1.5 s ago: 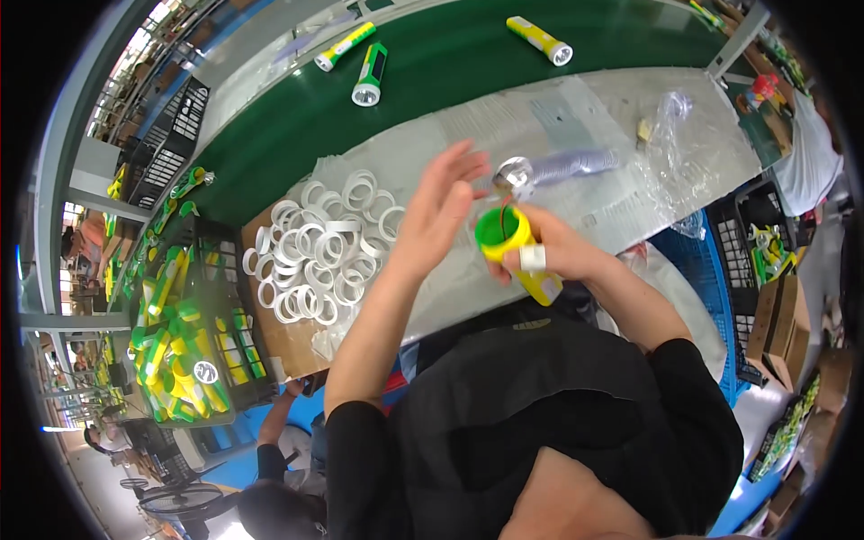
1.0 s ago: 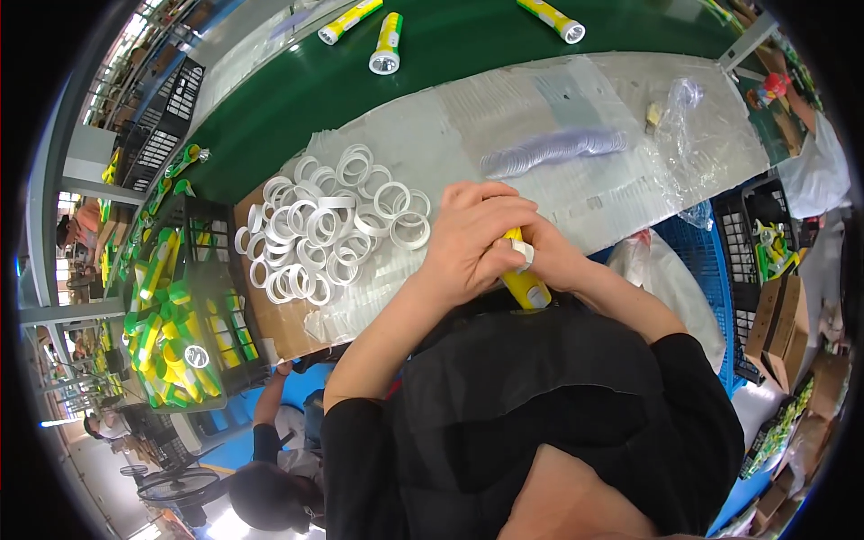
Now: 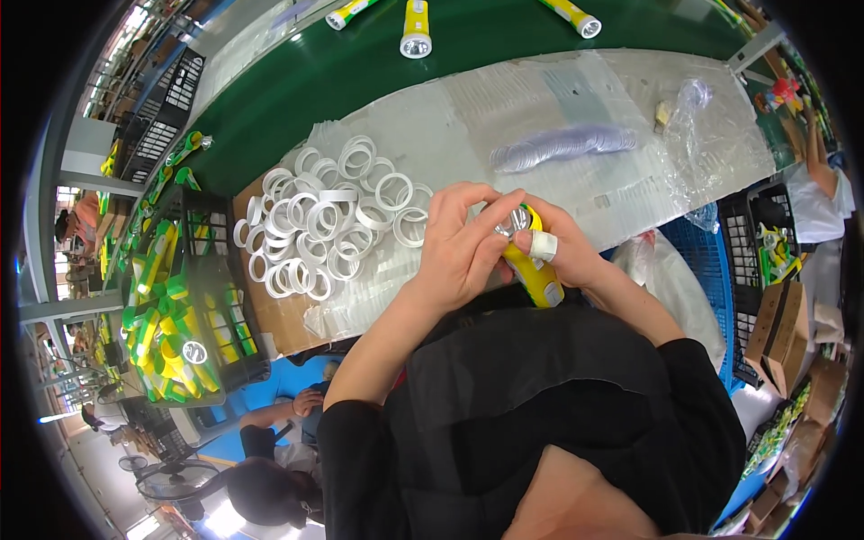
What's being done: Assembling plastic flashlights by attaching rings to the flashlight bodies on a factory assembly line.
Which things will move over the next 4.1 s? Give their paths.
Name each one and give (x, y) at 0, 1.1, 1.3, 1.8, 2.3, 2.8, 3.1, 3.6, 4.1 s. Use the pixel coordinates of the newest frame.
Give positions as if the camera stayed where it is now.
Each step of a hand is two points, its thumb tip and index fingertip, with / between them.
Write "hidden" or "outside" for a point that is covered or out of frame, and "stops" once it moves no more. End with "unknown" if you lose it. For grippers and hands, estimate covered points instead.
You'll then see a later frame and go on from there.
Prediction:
yellow and green flashlight: (532, 259) (482, 198) (476, 196) (478, 192) (487, 199) (500, 204) (511, 203) stops
white plastic ring: hidden hidden (370, 188) (421, 155) (459, 171) (505, 158) (520, 157) (524, 152) (524, 146)
clear plastic lens: (512, 219) (490, 147) (480, 145) (478, 151) (489, 154) (504, 158) (519, 152) (523, 146) hidden
left hand: (503, 233)/(515, 195) (428, 219)/(407, 182) (412, 190)/(374, 161) (456, 187)/(421, 169) (485, 212)/(467, 173) (508, 207)/(501, 162) (524, 191)/(513, 153) (524, 183)/(516, 149) (534, 181)/(525, 147)
right hand: (517, 230)/(492, 212) (486, 162)/(461, 129) (472, 158)/(452, 127) (459, 178)/(457, 128) (463, 197)/(455, 149) (534, 184)/(514, 132) (552, 174)/(530, 140) (534, 179)/(532, 126) (523, 159)/(544, 122)

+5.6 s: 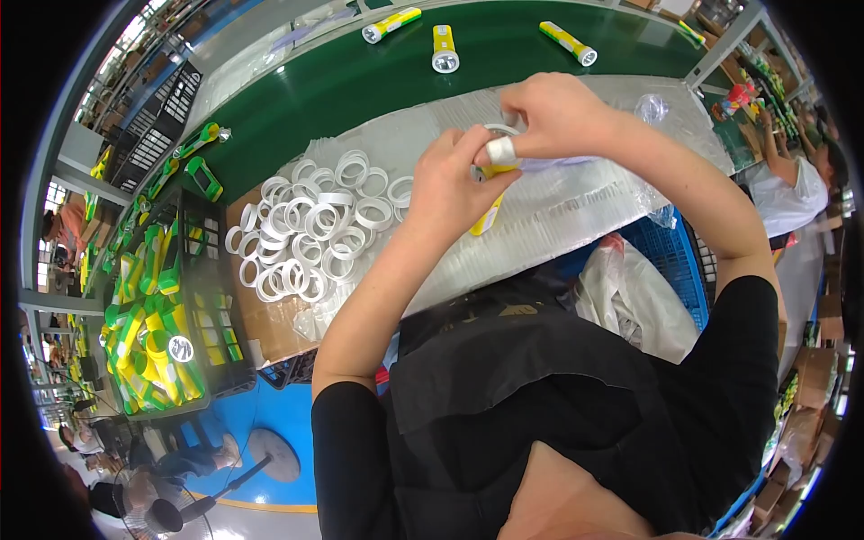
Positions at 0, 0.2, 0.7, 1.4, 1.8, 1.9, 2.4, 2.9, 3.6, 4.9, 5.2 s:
yellow and green flashlight: (491, 193) (489, 185) (509, 174) (514, 29) (529, 29) stops
yellow and green flashlight: (204, 178) (204, 178) (204, 178) (205, 166) (370, 74) (453, 103) (516, 242) (530, 236) (528, 230) (475, 181) (485, 177)
white plastic ring: (498, 140) (498, 135) (565, 121) (532, 46) (544, 38) stops
white plastic ring: hidden hidden hidden hidden hidden hidden hidden hidden hidden (444, 149) (462, 152)
clear plastic lens: hidden hidden hidden hidden hidden hidden hidden hidden (506, 204) hidden (464, 154)
left hand: (511, 175)/(495, 149) (510, 170)/(493, 142) (535, 196)/(518, 123) (232, 173)/(221, 167) (367, 121)/(365, 96) (439, 160)/(439, 124) (476, 178)/(493, 185) (515, 199)/(523, 174) (495, 214)/(506, 179) (458, 190)/(445, 154) (470, 194)/(468, 153)
right hand: (497, 148)/(519, 118) (494, 151)/(503, 122) (569, 132)/(539, 104) (531, 49)/(544, 35) (423, 83)/(424, 93) (446, 83)/(438, 95) (494, 254)/(474, 231) (504, 215)/(490, 194) (512, 208)/(492, 197) (454, 177)/(434, 149) (473, 182)/(465, 127)

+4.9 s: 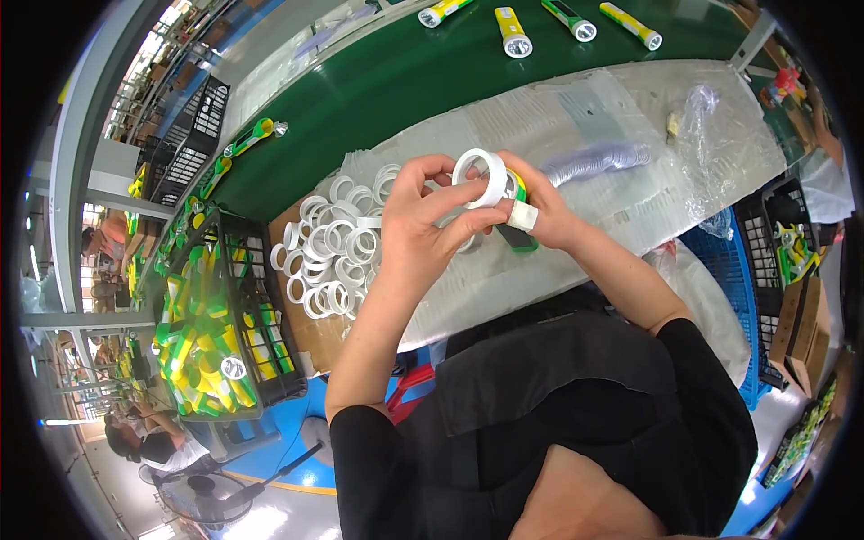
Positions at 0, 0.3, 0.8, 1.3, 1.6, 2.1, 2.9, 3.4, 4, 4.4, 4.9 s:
yellow and green flashlight: (513, 216) (522, 217) (537, 215) (535, 214) (536, 211) (521, 252) (475, 32) (511, 30) stops
yellow and green flashlight: (248, 138) (248, 138) (248, 138) (248, 138) (248, 138) (248, 138) (261, 127) (469, 122) (566, 256) (553, 281) (581, 259)
white plastic ring: (479, 178) (500, 181) (542, 173) (537, 160) (538, 157) (553, 193) (503, 50) (531, 39) stops
clear plastic lens: hidden (502, 182) (542, 169) hidden hidden hidden hidden hidden hidden hidden hidden
left hand: (497, 220)/(481, 182) (510, 225)/(505, 181) (555, 209)/(543, 174) (545, 200)/(538, 164) (546, 195)/(534, 161) (551, 295)/(576, 218) (288, 106)/(277, 110) (497, 169)/(488, 123) (503, 221)/(500, 175) (536, 248)/(556, 211) (528, 197)/(522, 162)
right hand: (492, 207)/(471, 170) (513, 211)/(501, 150) (580, 188)/(551, 166) (548, 174)/(567, 135) (542, 173)/(556, 133) (549, 207)/(519, 163) (496, 51)/(499, 30) (513, 163)/(465, 114) (525, 256)/(522, 210) (517, 247)/(507, 227) (574, 219)/(549, 206)

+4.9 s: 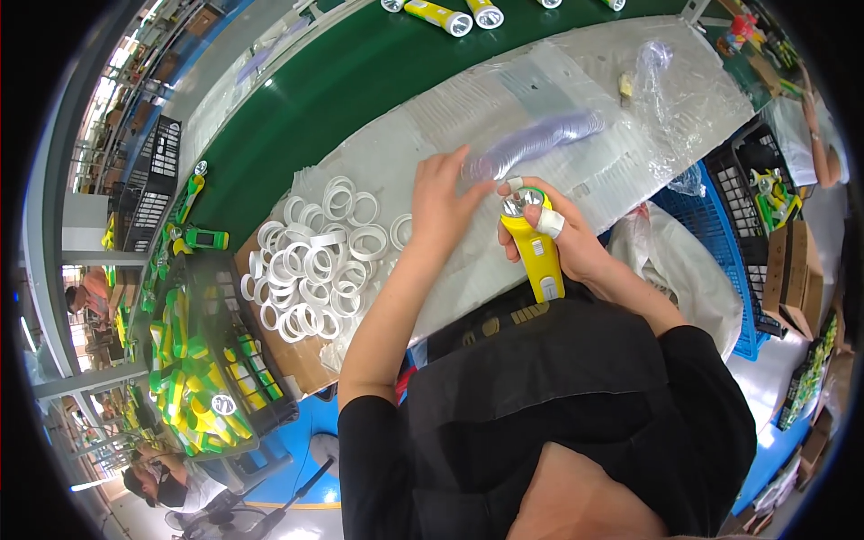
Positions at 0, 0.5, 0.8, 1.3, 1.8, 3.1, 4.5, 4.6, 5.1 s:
yellow and green flashlight: (535, 246) (508, 274) (488, 248) (445, 200) (460, 215) (480, 209) (478, 205) (478, 209) (484, 202)
white plastic ring: (406, 232) (406, 232) (406, 232) (398, 181) (429, 180) (495, 148) (482, 132) (481, 141) (487, 130)
clear plastic lens: (471, 170) (491, 233) (483, 205) (439, 177) (433, 182) (496, 143) hidden hidden hidden
left hand: (482, 185)/(469, 150) (484, 247)/(494, 213) (452, 230)/(442, 185) (411, 210)/(389, 195) (446, 218)/(435, 175) (511, 182)/(495, 148) (503, 168)/(481, 140) (504, 173)/(482, 145) (510, 170)/(482, 144)
right hand: (527, 202)/(501, 192) (486, 241)/(462, 228) (482, 214)/(456, 199) (430, 198)/(416, 162) (456, 198)/(431, 131) (509, 175)/(508, 126) (483, 150)/(497, 115) (482, 164)/(490, 124) (483, 152)/(523, 109)

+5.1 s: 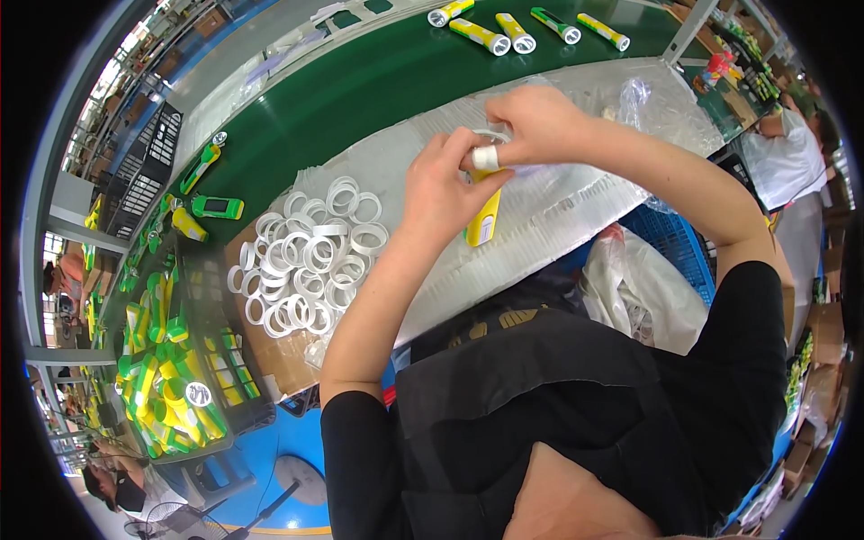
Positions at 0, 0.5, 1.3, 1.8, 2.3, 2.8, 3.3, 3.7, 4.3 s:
yellow and green flashlight: (483, 201) (479, 190) (415, 39) (439, 32) stops
yellow and green flashlight: (200, 167) (200, 167) (194, 159) (264, 81) (498, 176) (528, 246) (545, 230) (534, 231) (425, 178)
white plastic ring: (487, 143) (481, 143) (446, 40) (457, 39) stops
clear plastic lens: hidden hidden hidden hidden hidden hidden (472, 187) (502, 210) (438, 161)
left hand: (505, 178)/(484, 153) (500, 180)/(462, 117) (224, 147)/(214, 124) (291, 104)/(269, 86) (448, 117)/(486, 133) (498, 220)/(508, 201) (487, 201)/(471, 166) (488, 214)/(496, 185) (378, 179)/(350, 138)
right hand: (483, 161)/(517, 129) (486, 158)/(473, 131) (443, 42)/(449, 31) (375, 103)/(371, 78) (460, 222)/(455, 187) (479, 236)/(464, 215) (524, 199)/(502, 196) (506, 209)/(482, 204) (434, 163)/(415, 155)

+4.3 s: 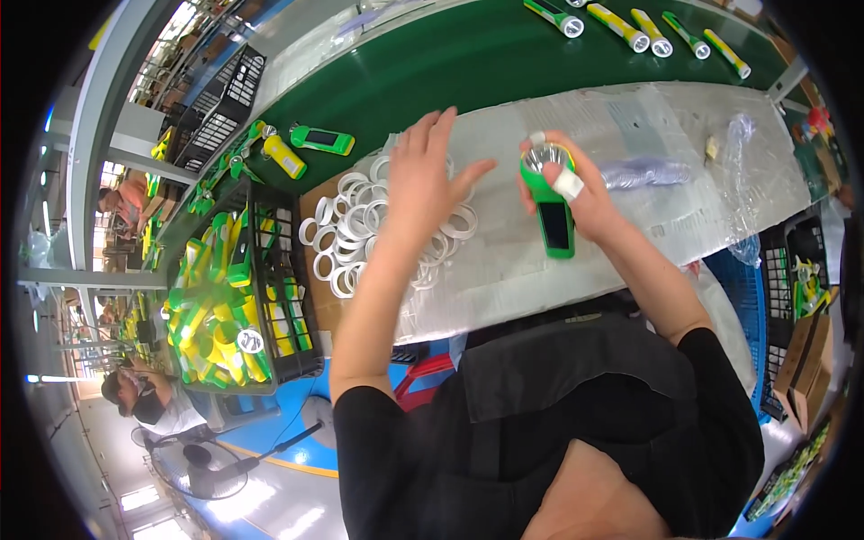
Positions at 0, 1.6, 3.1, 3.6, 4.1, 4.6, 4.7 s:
yellow and green flashlight: (551, 202) (576, 198) (574, 168) (492, 59) (553, 19) stops
yellow and green flashlight: (321, 139) (321, 139) (321, 139) (321, 139) (402, 87) (602, 236) (608, 262)
white plastic ring: hidden (588, 159) (602, 140) (530, 44) (573, 31) stops
clear plastic lens: (547, 161) (588, 156) (605, 136) hidden hidden hidden hidden
left hand: (478, 161)/(453, 113) (594, 194)/(589, 159) (591, 214)/(554, 95) (468, 78)/(440, 41) (422, 89)/(422, 95) (564, 152)/(564, 126) (572, 172)/(588, 169)
right hand: (544, 164)/(522, 147) (606, 188)/(599, 150) (601, 161)/(588, 108) (521, 36)/(523, 28) (506, 56)/(507, 54) (595, 224)/(556, 202) (596, 258)/(552, 232)

